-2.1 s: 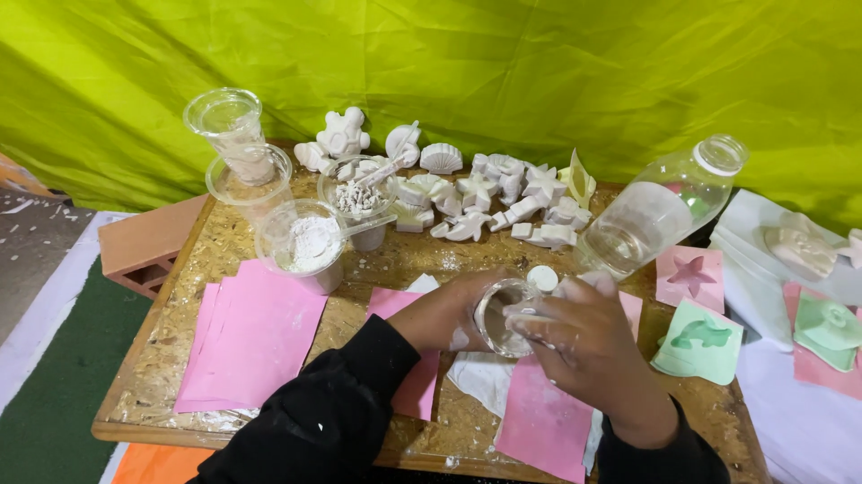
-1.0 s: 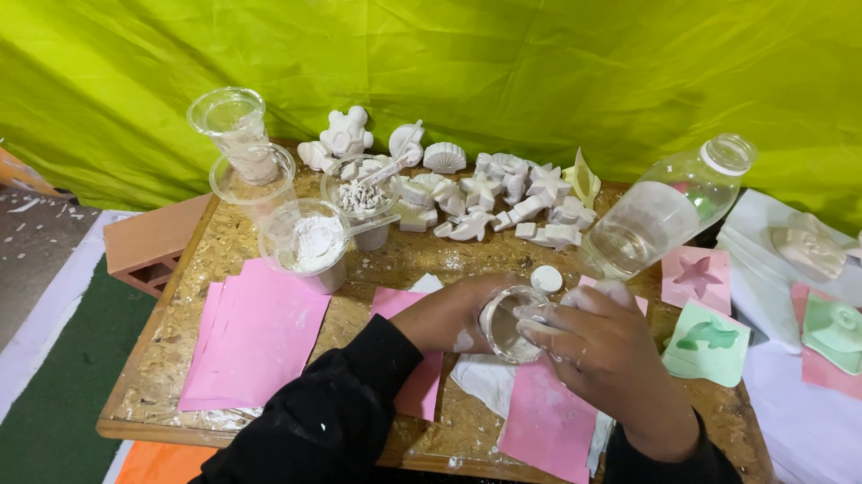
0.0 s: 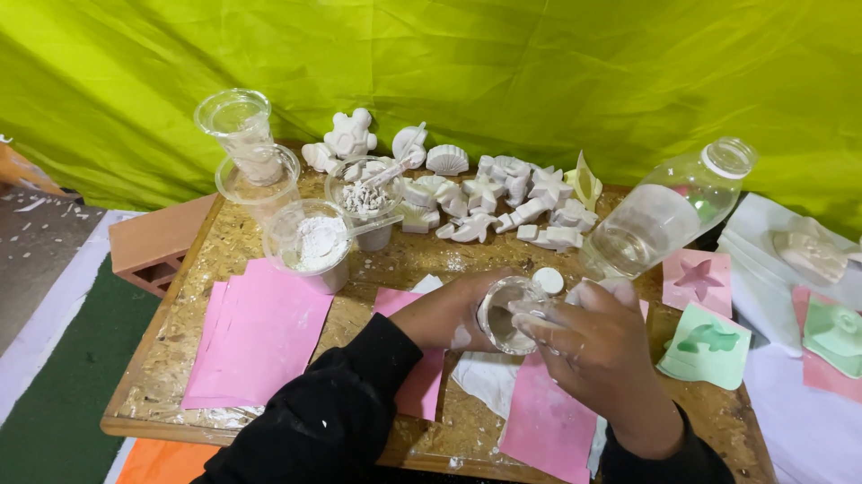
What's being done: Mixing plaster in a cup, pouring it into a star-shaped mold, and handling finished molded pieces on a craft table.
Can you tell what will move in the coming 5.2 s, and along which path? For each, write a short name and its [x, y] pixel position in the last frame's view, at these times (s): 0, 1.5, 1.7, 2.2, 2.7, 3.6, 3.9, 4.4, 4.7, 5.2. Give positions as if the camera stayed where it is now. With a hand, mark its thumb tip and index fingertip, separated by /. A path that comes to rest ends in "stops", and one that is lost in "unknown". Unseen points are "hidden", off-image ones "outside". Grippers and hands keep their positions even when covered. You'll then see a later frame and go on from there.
small plastic cup of wet plaster: [512, 315] [516, 324] [513, 321] [492, 268] [484, 264] [452, 251] [479, 273] [496, 310] [495, 305] [493, 326]
clear plastic spoon coated in plaster: [527, 309] [520, 335] [530, 315] [529, 248] [518, 246] [480, 232] [514, 265] [514, 326] [522, 314] [527, 320]
yellow silicone mold: [585, 181] [585, 181] [585, 181] [585, 181] [577, 160] [577, 216] [498, 352] [498, 365] stops
left hand: [519, 350]/[538, 298] [515, 365]/[539, 301] [511, 364]/[535, 304] [518, 308]/[501, 258] [507, 304]/[490, 248] [488, 286]/[460, 232] [489, 313]/[488, 247] [489, 322]/[512, 285] [484, 329]/[492, 272] [490, 361]/[505, 293]
right hand: [528, 323]/[515, 325] [532, 350]/[524, 339] [549, 330]/[535, 325] [562, 233]/[571, 190] [558, 192]/[579, 164] [589, 257]/[585, 291] [527, 404]/[514, 388] [529, 351]/[522, 315] [526, 332]/[524, 330] [537, 335]/[538, 330]

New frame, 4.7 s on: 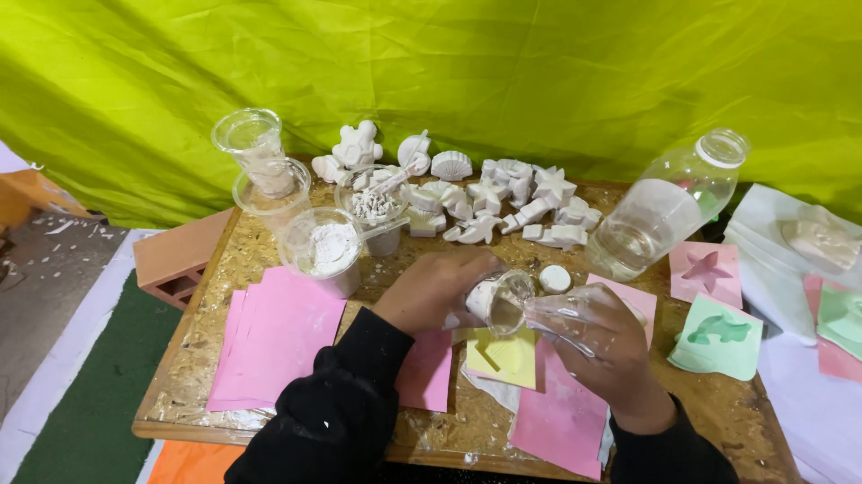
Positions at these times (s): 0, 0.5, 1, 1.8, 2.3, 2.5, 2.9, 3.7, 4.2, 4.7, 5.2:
small plastic cup of wet plaster: [500, 301] [498, 320] [490, 319] [489, 319] [492, 322] stops
clear plastic spoon coated in plaster: [524, 307] [530, 313] [521, 323] [519, 320] [531, 320] [531, 319] [534, 328] [526, 325] [538, 327] stops
left hand: [490, 325]/[495, 269] [497, 354]/[509, 288] [455, 323]/[493, 290] [460, 328]/[498, 287] [457, 320]/[498, 289] [458, 314]/[498, 291] [458, 310]/[497, 289] [468, 318]/[506, 288] [462, 313]/[505, 288] [464, 306]/[501, 286] [464, 306]/[499, 285]
right hand: [529, 324]/[527, 321] [540, 327]/[541, 322] [521, 334]/[520, 331] [524, 330]/[519, 329] [552, 333]/[553, 332] [545, 337]/[547, 339] [561, 343]/[558, 341] [543, 343]/[535, 349] [551, 341]/[545, 342] [558, 345]/[557, 344] [551, 347]/[553, 350]

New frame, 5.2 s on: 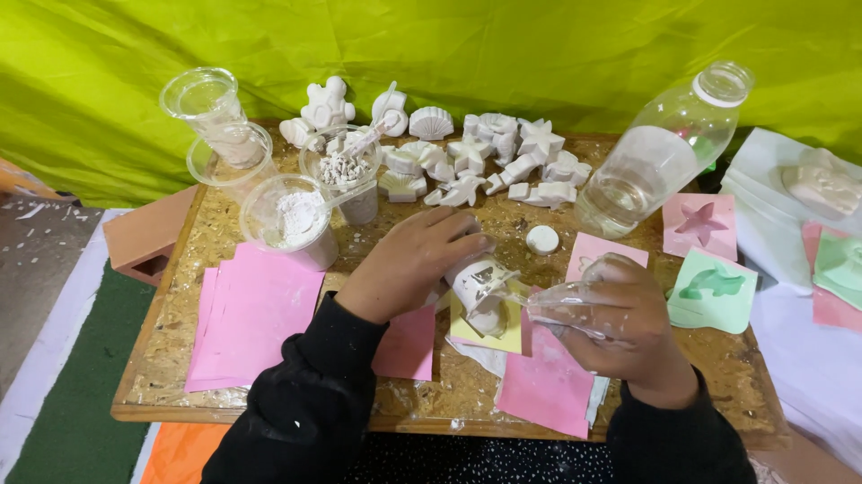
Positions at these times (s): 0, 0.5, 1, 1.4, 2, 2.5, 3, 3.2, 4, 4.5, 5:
small plastic cup of wet plaster: [481, 286] [486, 286] [476, 279] [477, 276] [478, 276] [480, 276] [477, 261] [476, 254] [473, 248] [476, 261] [503, 291]
clear plastic spoon coated in plaster: [517, 298] [509, 299] [517, 289] [524, 307] [522, 312] [526, 310] [507, 319] [507, 319] [508, 320] [524, 312] [511, 300]
left hand: [446, 274]/[481, 250] [450, 274]/[487, 251] [445, 248]/[480, 243] [443, 242]/[477, 238] [445, 243]/[480, 239] [447, 245]/[480, 237] [437, 259]/[473, 220] [448, 267]/[469, 213] [440, 271]/[465, 209] [442, 267]/[477, 220] [473, 306]/[511, 253]
right hand: [533, 315]/[536, 318] [526, 318]/[522, 319] [548, 324]/[574, 319] [558, 325]/[557, 313] [555, 336]/[551, 327] [555, 328]/[556, 319] [523, 340]/[519, 330] [529, 339]/[526, 332] [526, 339]/[517, 327] [568, 334]/[571, 321] [529, 300]/[514, 301]

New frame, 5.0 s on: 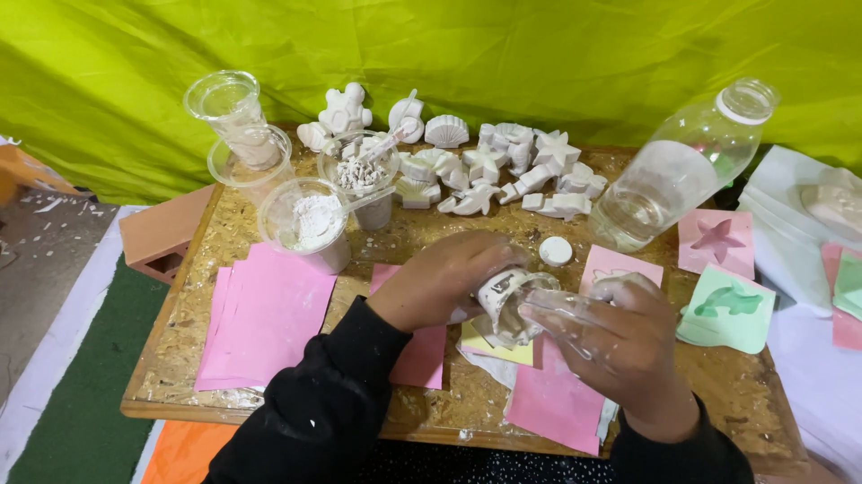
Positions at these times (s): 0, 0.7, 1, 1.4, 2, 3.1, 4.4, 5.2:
small plastic cup of wet plaster: [515, 301] [509, 302] [505, 299] [501, 287] [497, 285] [499, 284] [491, 273] [474, 216]
clear plastic spoon coated in plaster: [525, 311] [518, 317] [515, 314] [535, 304] [516, 314] [529, 310] [535, 327] [520, 332]
left hand: [484, 315]/[524, 264] [500, 263]/[521, 254] [510, 263]/[515, 249] [505, 253]/[501, 244] [492, 244]/[500, 245] [495, 243]/[500, 242] [484, 233]/[492, 226] [476, 260]/[460, 169]
right hand: [543, 311]/[528, 312] [544, 322]/[521, 318] [522, 320]/[523, 321] [563, 329]/[561, 325] [530, 329]/[532, 332] [562, 345]/[568, 343] [575, 353]/[569, 343] [542, 355]/[534, 344]

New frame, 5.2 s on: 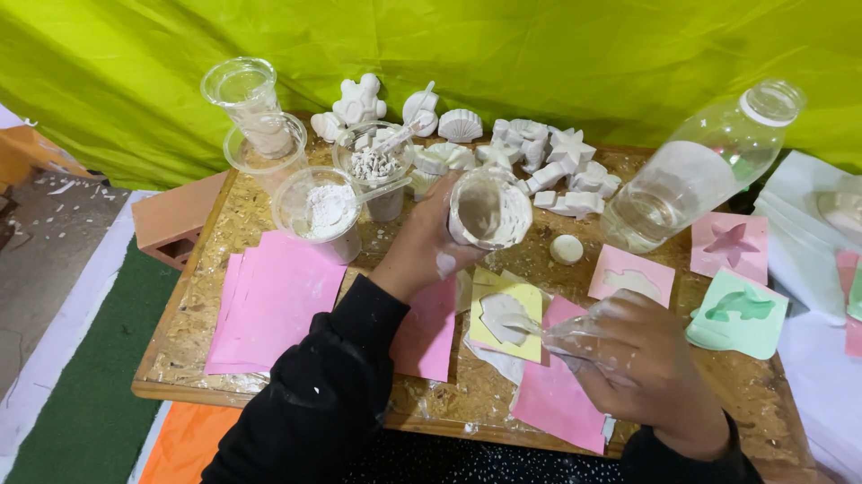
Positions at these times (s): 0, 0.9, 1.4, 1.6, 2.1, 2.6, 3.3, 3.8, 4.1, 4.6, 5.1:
small plastic cup of wet plaster: [489, 211] [493, 245] [522, 282] [536, 305] [540, 309] [539, 303] [536, 313] [528, 282] [524, 280] [519, 283] [517, 290]
clear plastic spoon coated in plaster: [533, 328] [545, 321] [562, 296] [550, 307] [557, 317] [547, 315] [547, 335] [556, 303] [562, 304] [563, 318] [563, 320]
left hand: [489, 255]/[477, 163] [494, 256]/[501, 206] [515, 284]/[530, 239] [540, 289]/[544, 258] [525, 263]/[542, 260] [533, 262]/[542, 258] [536, 279]/[538, 273] [518, 243]/[521, 249] [524, 247]/[516, 248] [513, 244]/[524, 251] [514, 251]/[527, 255]
right hand: [555, 352]/[547, 341] [585, 348]/[579, 335] [598, 337]/[603, 322] [556, 323]/[568, 331] [581, 329]/[601, 351] [563, 315]/[562, 337] [553, 335]/[548, 346] [580, 331]/[581, 341] [581, 336]/[596, 340] [619, 358]/[601, 346] [609, 352]/[592, 342]

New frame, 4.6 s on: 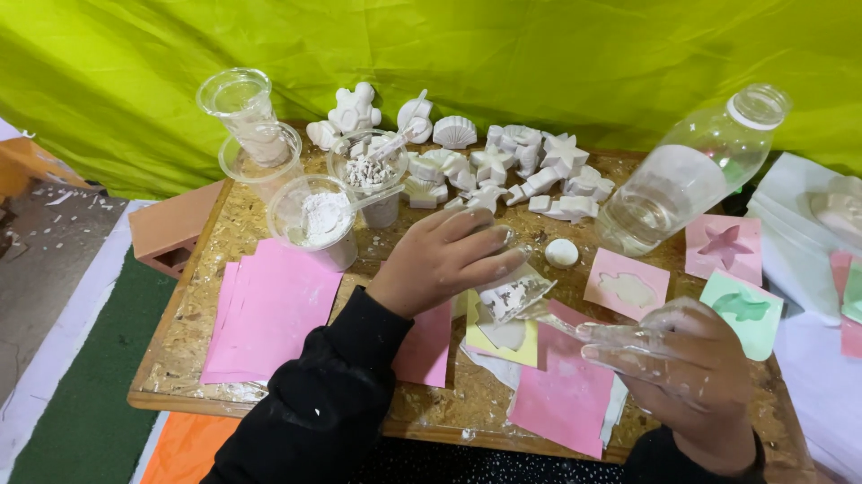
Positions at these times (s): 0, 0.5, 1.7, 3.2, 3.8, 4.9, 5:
small plastic cup of wet plaster: [513, 288] [511, 295] [509, 294] [494, 256] [495, 257] [454, 206] [450, 207]
clear plastic spoon coated in plaster: [556, 323] [557, 325] [548, 332] [524, 336] [567, 326] [459, 208] [456, 208]
left hand: [507, 249]/[516, 256] [508, 256]/[521, 260] [509, 259]/[520, 261] [490, 256]/[490, 216] [484, 257]/[489, 217] [478, 239]/[457, 185] [477, 241]/[450, 193]
right hand: [613, 362]/[595, 350] [603, 356]/[586, 346] [591, 380]/[566, 356] [559, 369]/[551, 363] [649, 382]/[632, 374] [547, 321]/[557, 275] [544, 321]/[555, 275]

